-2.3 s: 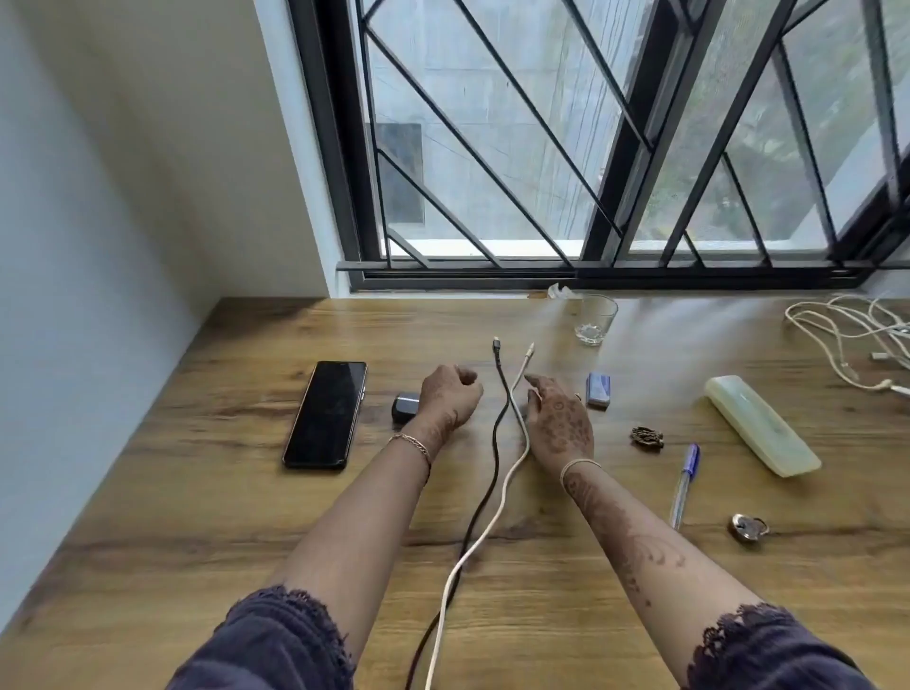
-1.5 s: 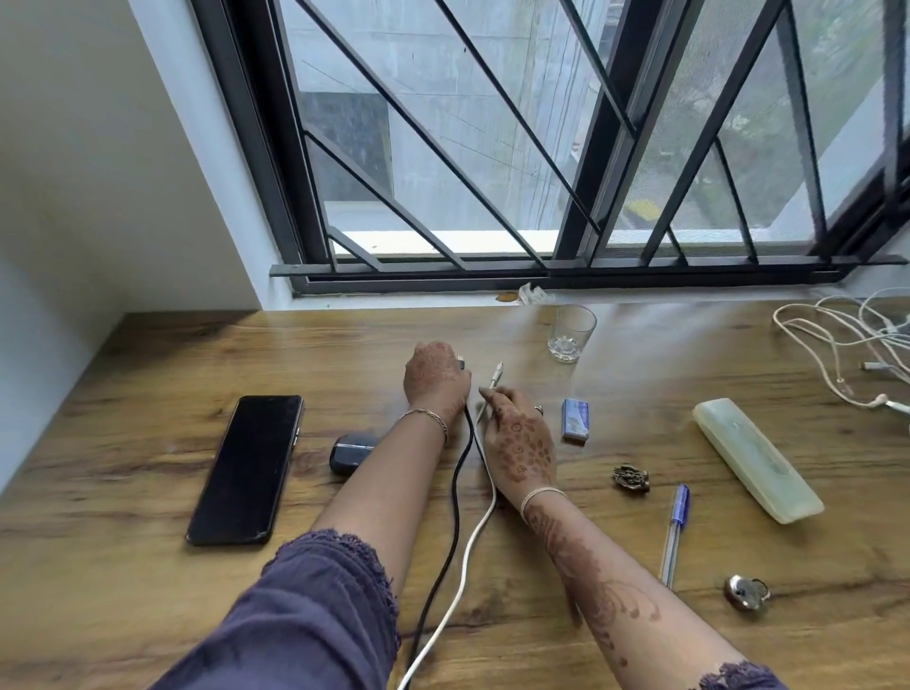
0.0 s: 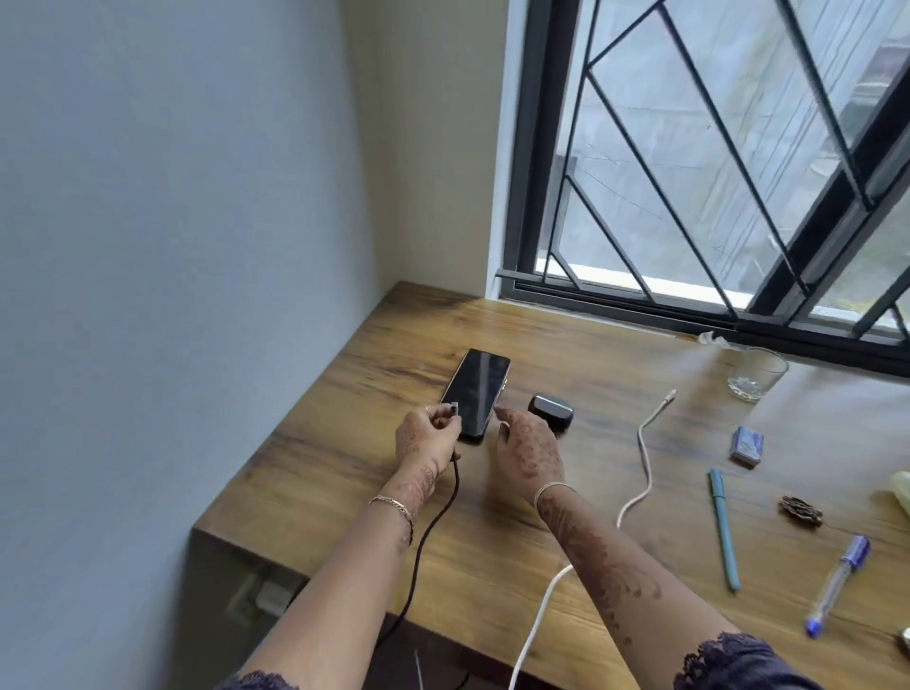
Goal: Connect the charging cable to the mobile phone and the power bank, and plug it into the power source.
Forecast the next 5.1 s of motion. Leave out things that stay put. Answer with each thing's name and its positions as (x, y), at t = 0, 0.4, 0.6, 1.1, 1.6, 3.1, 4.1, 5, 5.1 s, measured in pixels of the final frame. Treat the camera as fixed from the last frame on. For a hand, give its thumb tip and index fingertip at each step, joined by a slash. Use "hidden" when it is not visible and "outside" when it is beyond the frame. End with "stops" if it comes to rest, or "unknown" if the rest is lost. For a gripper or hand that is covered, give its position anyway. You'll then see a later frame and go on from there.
black charging cable: (421, 548) (403, 555) (398, 554) (381, 561) (387, 554) (414, 502) (415, 513) stops
left hand: (454, 419)/(451, 410) (441, 430)/(441, 424) (441, 428)/(440, 421) (433, 426)/(433, 421) (446, 446)/(443, 444) (452, 439)/(428, 433) (455, 442)/(440, 435) (458, 443)/(423, 431) (459, 442)/(425, 429)
right hand: (506, 424)/(496, 406) (497, 434)/(490, 412) (493, 426)/(491, 411) (473, 410)/(484, 413) (466, 410)/(474, 408) (468, 416)/(483, 413) (468, 420)/(482, 416) (466, 423)/(482, 427) (467, 425)/(481, 431)

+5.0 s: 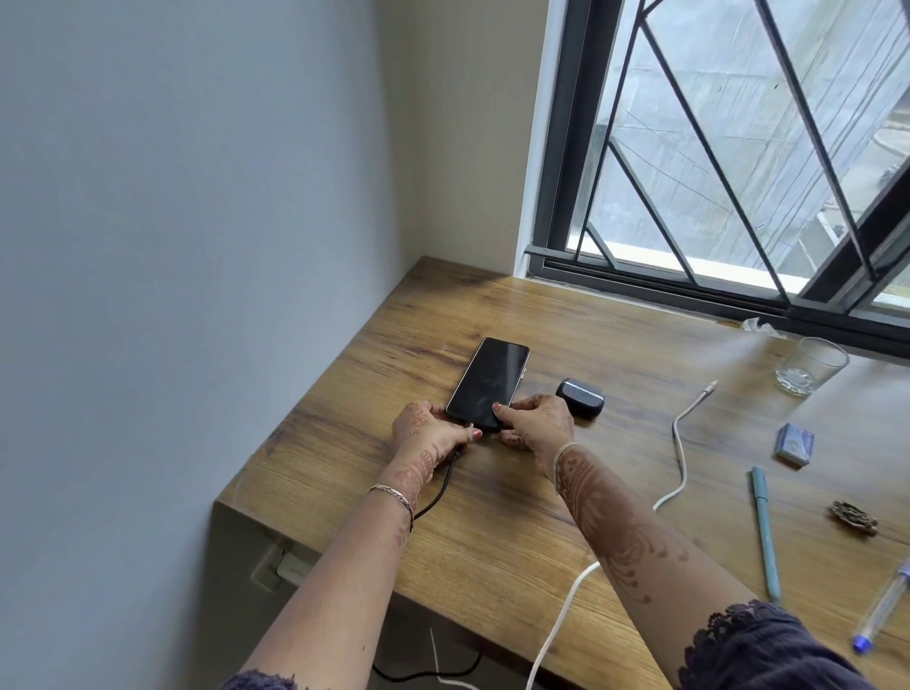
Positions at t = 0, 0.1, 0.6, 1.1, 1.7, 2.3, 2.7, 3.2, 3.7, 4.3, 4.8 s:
black charging cable: (437, 499) (437, 501) (447, 503) (458, 475) stops
white charging cable: (665, 498) (665, 498) (665, 498) (665, 498) (665, 498) (645, 499) (643, 514) (562, 532) (552, 551) stops
left hand: (483, 427)/(447, 414) (484, 427)/(449, 412) (489, 427)/(455, 410) (521, 383)/(508, 376) (679, 403)/(678, 399) (720, 384)/(704, 384) (683, 375)/(674, 375) (564, 389)/(555, 396) (563, 421)/(561, 423) (570, 419)/(565, 413) (578, 415)/(570, 419)
right hand: (492, 407)/(508, 412) (493, 409)/(507, 416) (502, 409)/(510, 413) (542, 395)/(546, 405) (723, 417)/(718, 400) (726, 403)/(728, 392) (666, 395)/(665, 389) (569, 408)/(595, 383) (572, 409)/(589, 388) (581, 401)/(585, 380) (585, 398)/(587, 378)

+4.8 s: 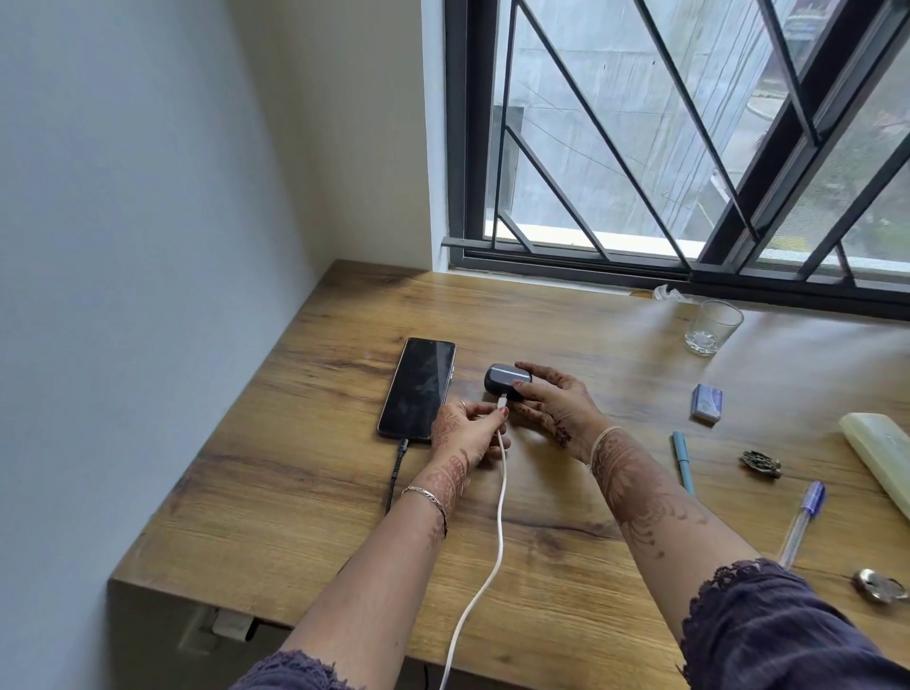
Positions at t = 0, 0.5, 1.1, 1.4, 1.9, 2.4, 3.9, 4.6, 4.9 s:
white charging cable: (500, 548) (500, 548) (507, 551) (507, 552) (507, 553) (504, 550) (483, 556) (493, 639) (493, 639)
left hand: (508, 409)/(502, 413) (507, 406)/(499, 409) (511, 409)/(503, 411) (513, 409)/(502, 412) (511, 409)/(502, 412) (515, 412)/(505, 413) (517, 415)/(508, 416) (438, 476)/(440, 478) (321, 594)/(331, 586)
right hand: (513, 390)/(514, 368) (512, 389)/(513, 368) (512, 390)/(513, 371) (511, 390)/(512, 372) (511, 396)/(512, 376) (511, 400)/(512, 375) (527, 420)/(539, 381) (464, 474)/(474, 436) (347, 602)/(347, 559)

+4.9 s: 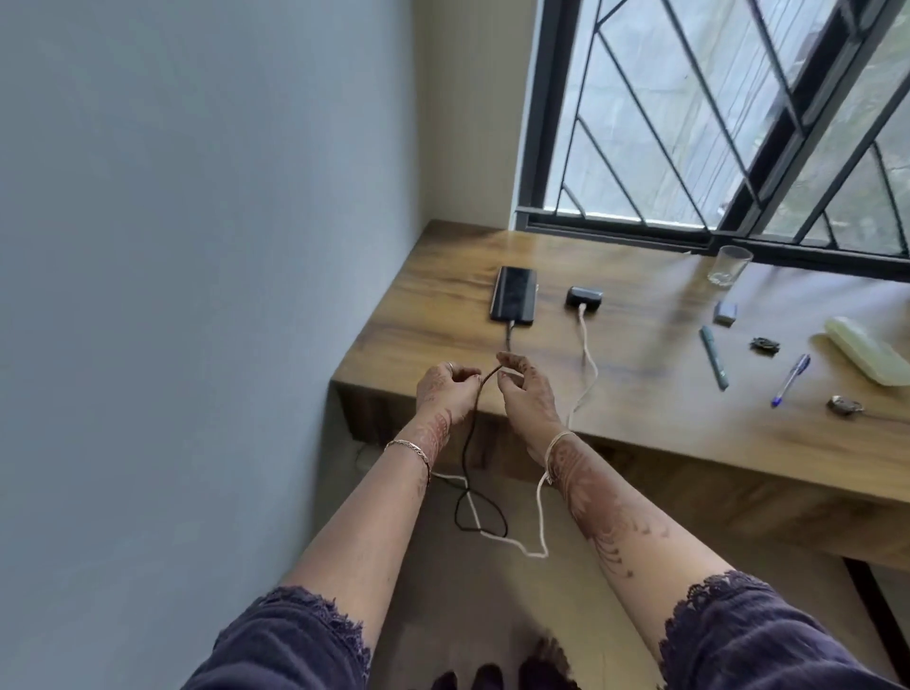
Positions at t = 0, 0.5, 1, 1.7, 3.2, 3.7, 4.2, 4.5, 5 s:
left hand: (481, 378)/(485, 377) (360, 490)/(365, 480) (364, 503)/(359, 479) (360, 495)/(354, 476) (476, 352)/(474, 330) (493, 319)/(489, 306) (488, 306)/(489, 297) (489, 315)/(485, 301) (492, 313)/(487, 295)
right hand: (501, 378)/(496, 359) (386, 497)/(389, 474) (367, 467)/(369, 466) (374, 473)/(375, 454) (518, 353)/(523, 326) (534, 316)/(537, 304) (531, 311)/(528, 296) (531, 316)/(533, 296) (531, 313)/(541, 299)

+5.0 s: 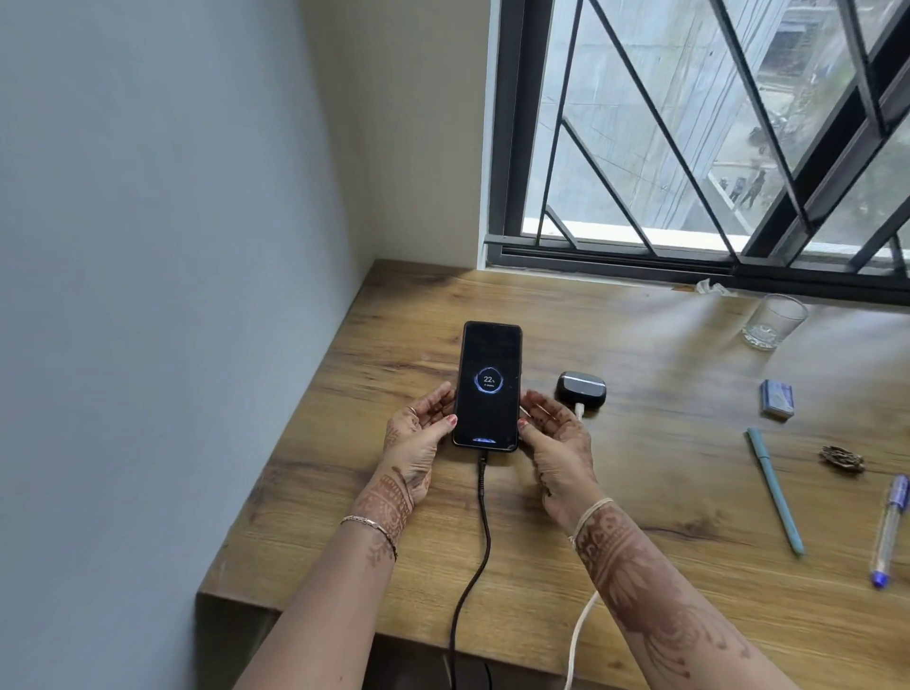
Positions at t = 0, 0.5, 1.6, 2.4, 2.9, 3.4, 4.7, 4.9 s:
left hand: (457, 423)/(450, 391) (457, 420)/(453, 387) (457, 418)/(455, 385) (457, 419)/(455, 387) (457, 417)/(454, 387) (455, 420)/(453, 396) (498, 384)/(490, 361) (549, 396)/(550, 372)
right hand: (513, 423)/(527, 398) (511, 413)/(514, 394) (514, 413)/(514, 391) (515, 414)/(513, 389) (515, 413)/(514, 391) (516, 411)/(516, 390) (551, 394)/(550, 381) (600, 394)/(601, 385)

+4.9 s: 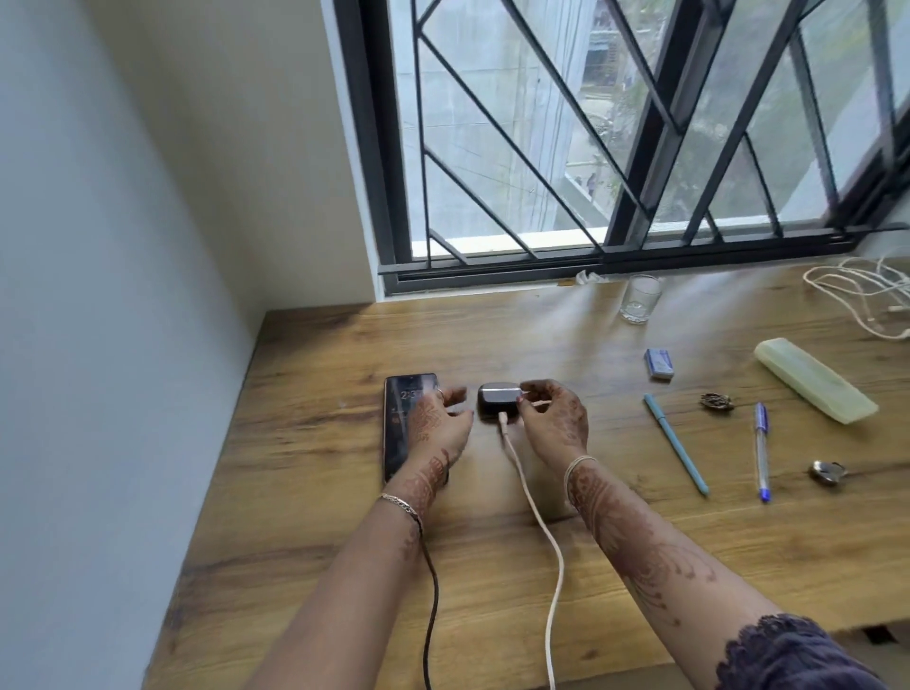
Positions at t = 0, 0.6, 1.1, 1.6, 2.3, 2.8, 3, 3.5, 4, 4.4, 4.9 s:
small black charging case: (499, 400) (514, 385) (542, 384) (548, 389) (546, 391) (545, 392) (545, 392) (527, 394) (514, 399) (516, 400) (526, 408)
left hand: (474, 411)/(470, 388) (491, 404)/(481, 381) (513, 402)/(503, 381) (516, 407)/(505, 384) (513, 406)/(503, 386) (512, 407)/(503, 387) (513, 407)/(504, 387) (497, 407)/(490, 391) (489, 412)/(478, 398) (490, 413)/(477, 401) (498, 421)/(476, 400)
right hand: (519, 398)/(518, 388) (519, 412)/(520, 378) (536, 411)/(539, 377) (539, 413)/(545, 375) (541, 413)/(544, 377) (540, 413)/(545, 376) (541, 414)/(546, 378) (524, 410)/(528, 383) (516, 416)/(519, 398) stops

